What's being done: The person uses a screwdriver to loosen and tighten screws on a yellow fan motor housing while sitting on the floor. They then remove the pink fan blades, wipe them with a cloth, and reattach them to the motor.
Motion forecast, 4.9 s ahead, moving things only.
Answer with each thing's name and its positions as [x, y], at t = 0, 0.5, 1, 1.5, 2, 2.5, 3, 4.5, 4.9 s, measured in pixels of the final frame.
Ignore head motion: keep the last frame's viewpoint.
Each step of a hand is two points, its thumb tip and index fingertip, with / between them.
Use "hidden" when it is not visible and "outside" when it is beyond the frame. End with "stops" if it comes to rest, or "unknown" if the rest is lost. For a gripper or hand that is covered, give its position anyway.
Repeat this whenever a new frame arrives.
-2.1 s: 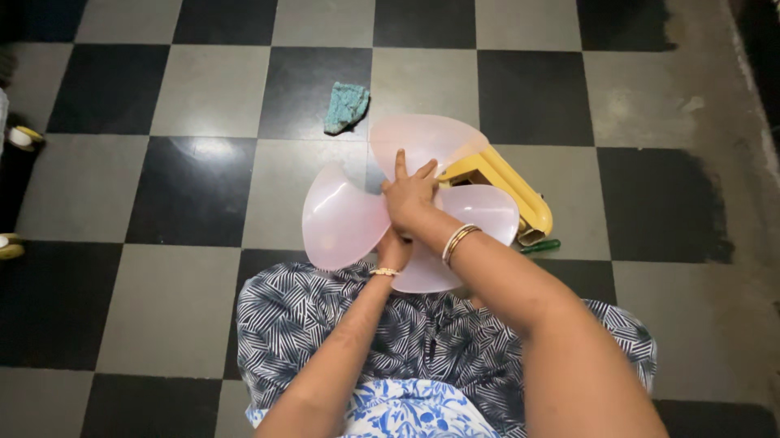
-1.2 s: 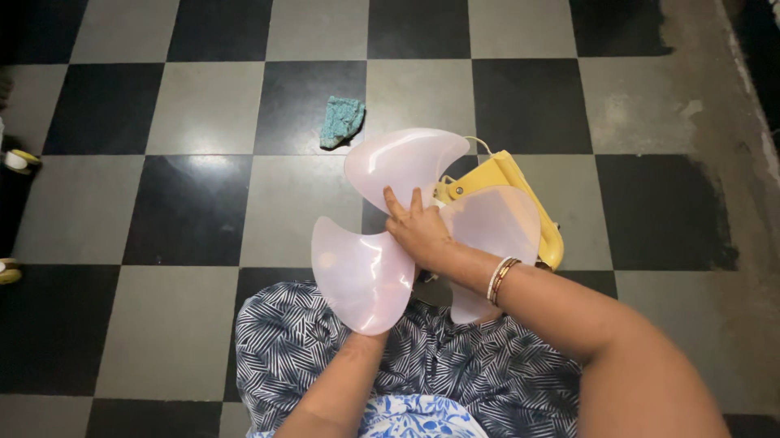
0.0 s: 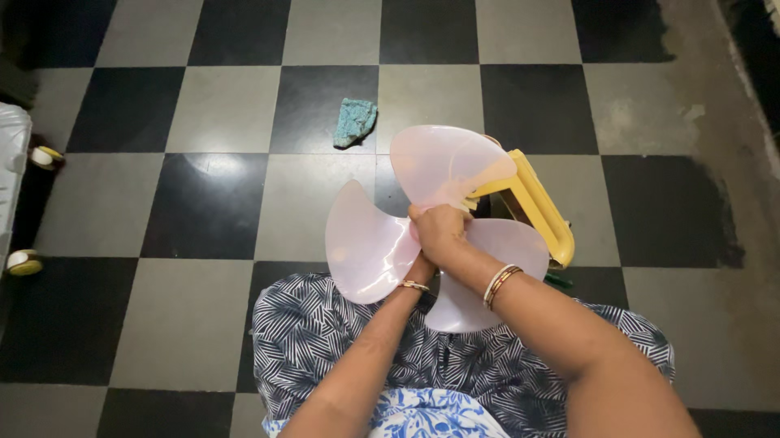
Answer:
pink fan blades: [429, 226] [436, 230] [436, 224] [426, 209] [424, 203] [422, 199] [427, 192] [405, 201] [417, 206]
yellow fan motor housing with stand: [514, 180] [514, 180] [524, 177] [516, 180] [539, 215] [535, 210] [533, 211] [514, 199] [517, 200]
left hand: [447, 247]/[444, 225] [421, 256]/[418, 233] [411, 253]/[410, 229] [431, 235]/[429, 211] [433, 249]/[448, 222] [425, 243]/[435, 218] [424, 237]/[443, 218] [400, 204]/[406, 180] [407, 211]/[410, 187]
right hand: [435, 229]/[423, 213] [429, 235]/[420, 223] [430, 225]/[422, 219] [431, 224]/[446, 160] [397, 251]/[406, 231] [398, 246]/[395, 238] [398, 228]/[407, 225] [408, 253]/[448, 203] [409, 246]/[446, 211]

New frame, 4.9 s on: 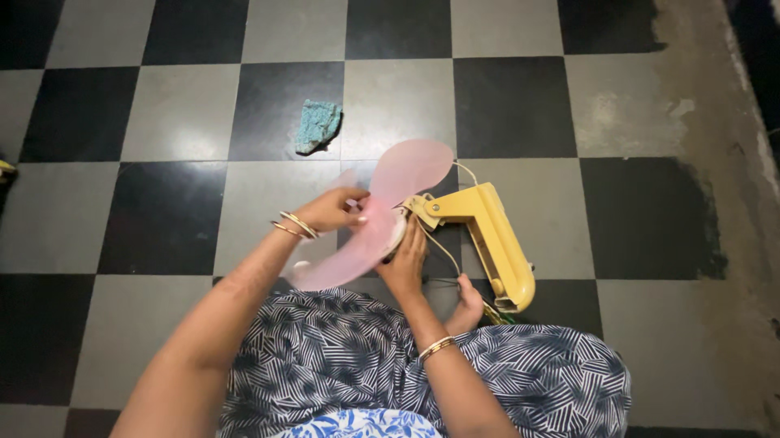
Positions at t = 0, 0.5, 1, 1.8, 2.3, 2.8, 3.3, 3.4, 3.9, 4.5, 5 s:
pink fan blades: [375, 217] [388, 199] [389, 224] [405, 219] [413, 206] [414, 215] [408, 211] [408, 212] [406, 215] [404, 215] [401, 227]
yellow fan motor housing with stand: [475, 211] [491, 229] [505, 231] [510, 223] [512, 212] [519, 223] [512, 229] [507, 209] [513, 206] [525, 235] [505, 221]
left hand: [364, 222]/[370, 195] [384, 220]/[364, 181] [392, 274]/[375, 225] [405, 260]/[383, 213] [417, 239]/[391, 204] [410, 249]/[402, 231] [405, 244]/[391, 221] [408, 244]/[392, 219] [413, 246]/[401, 221] [415, 249]/[410, 227] [406, 260]/[399, 228]
right hand: [369, 258]/[406, 220] [386, 236]/[410, 210] [433, 285]/[425, 293] [484, 266]/[471, 276] [484, 258]/[485, 272] [563, 151]/[577, 142] [496, 222]/[505, 210] [489, 232]/[496, 222] [442, 267]/[453, 240] [439, 302]/[469, 220] [548, 221]/[614, 173]

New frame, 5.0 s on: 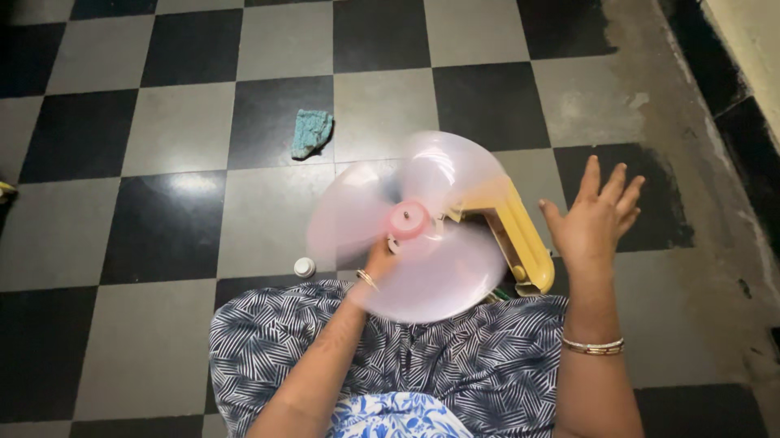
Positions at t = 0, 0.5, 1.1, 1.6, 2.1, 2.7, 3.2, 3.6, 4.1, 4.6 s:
pink fan blades: [407, 220] [406, 220] [404, 223] [410, 221] [408, 225] [411, 223] [408, 222] [394, 211] stops
yellow fan motor housing with stand: [502, 209] [507, 215] [510, 212] [509, 217] [493, 207] [519, 216] [498, 202] [494, 207] [479, 199] [479, 198]
left hand: [414, 251]/[405, 221] [409, 247]/[403, 226] [397, 249]/[385, 224] [412, 247]/[401, 224] [406, 249]/[401, 221] [402, 245]/[400, 214] [409, 246]/[406, 231] [409, 242]/[398, 220] [395, 237]/[372, 213] [393, 238]/[378, 218]
right hand: [541, 205]/[596, 159] [408, 275]/[423, 235] [433, 304]/[415, 264] [519, 200]/[572, 155] [476, 232]/[494, 190] [487, 257]/[481, 194] [506, 204]/[538, 170] [454, 255]/[460, 242] [456, 256]/[436, 242] [452, 247]/[438, 233]

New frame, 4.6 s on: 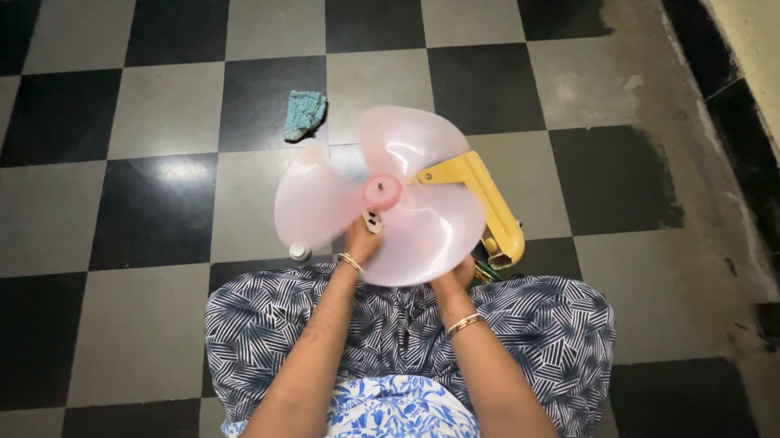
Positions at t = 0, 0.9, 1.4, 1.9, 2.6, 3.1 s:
pink fan blades: [383, 192] [383, 194] [388, 189] [385, 195] [389, 200] [398, 205]
yellow fan motor housing with stand: [473, 183] [486, 192] [496, 204] [491, 203] [467, 181] [491, 194]
left hand: [386, 224]/[371, 203] [372, 220]/[354, 201] [381, 229]/[367, 209] [385, 237]/[373, 214] [396, 246]/[386, 222] [402, 234]/[386, 211]
right hand: [446, 232]/[431, 219] [433, 211]/[424, 201] [461, 209]/[457, 201] [404, 214]/[396, 153] [399, 228]/[364, 198] [388, 227]/[398, 189]

